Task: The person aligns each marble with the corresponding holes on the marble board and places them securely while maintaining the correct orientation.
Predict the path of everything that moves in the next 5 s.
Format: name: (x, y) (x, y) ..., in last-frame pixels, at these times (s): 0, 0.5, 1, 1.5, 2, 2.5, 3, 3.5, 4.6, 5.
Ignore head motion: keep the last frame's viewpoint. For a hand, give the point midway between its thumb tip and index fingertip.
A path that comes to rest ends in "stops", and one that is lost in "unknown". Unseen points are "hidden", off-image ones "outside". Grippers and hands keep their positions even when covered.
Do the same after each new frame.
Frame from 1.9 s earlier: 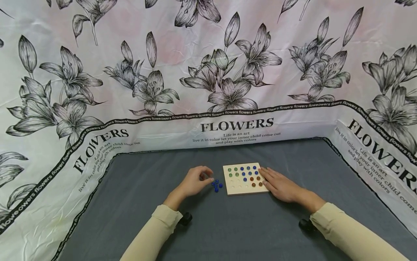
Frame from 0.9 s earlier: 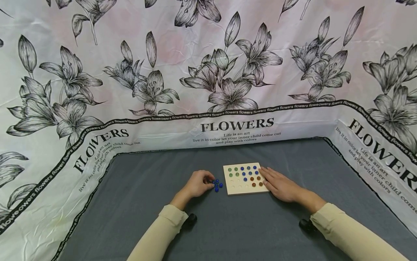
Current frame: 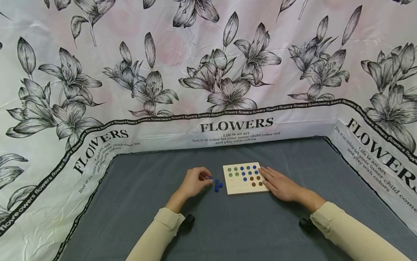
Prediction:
blue glass marble: (211, 178) (220, 178) (231, 181) (236, 182) (242, 184) (245, 184) stops
left hand: (215, 178) (225, 178) (235, 181) (241, 182) (247, 184) (249, 184) (250, 184) (244, 181) (219, 179) (221, 179)

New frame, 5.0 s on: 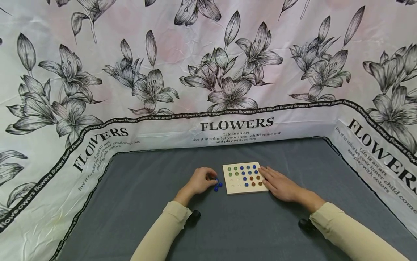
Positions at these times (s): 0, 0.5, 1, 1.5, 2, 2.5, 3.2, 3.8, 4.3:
blue glass marble: (216, 180) (216, 178) (216, 178) (218, 174) (225, 174) (232, 176) (237, 178) stops
left hand: (221, 178) (221, 179) (221, 178) (223, 174) (229, 174) (236, 176) (241, 178) (238, 174) (223, 174)

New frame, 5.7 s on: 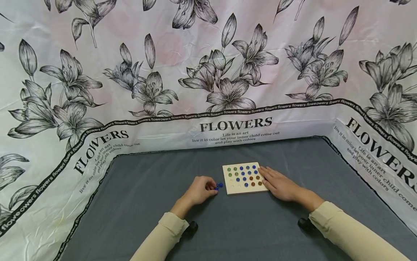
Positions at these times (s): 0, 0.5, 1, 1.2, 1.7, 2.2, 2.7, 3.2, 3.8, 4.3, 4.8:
blue glass marble: (216, 188) (221, 185) (229, 183) (233, 183) (238, 184) stops
left hand: (220, 189) (225, 185) (234, 183) (237, 184) (241, 184) (241, 184) (229, 176) (220, 180) (221, 185) (221, 186) (218, 184)

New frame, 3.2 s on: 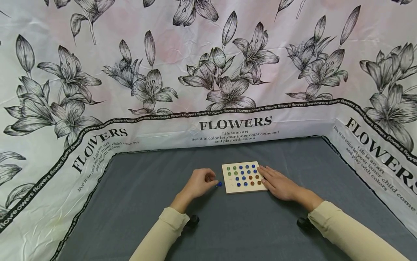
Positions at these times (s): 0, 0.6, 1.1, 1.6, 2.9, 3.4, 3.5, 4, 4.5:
blue glass marble: (216, 185) (216, 185) (217, 184) (214, 182) (227, 178) (229, 178) stops
left hand: (220, 178) (221, 183) (221, 184) (218, 182) (231, 178) (234, 178) (234, 178) (231, 177) (224, 178)

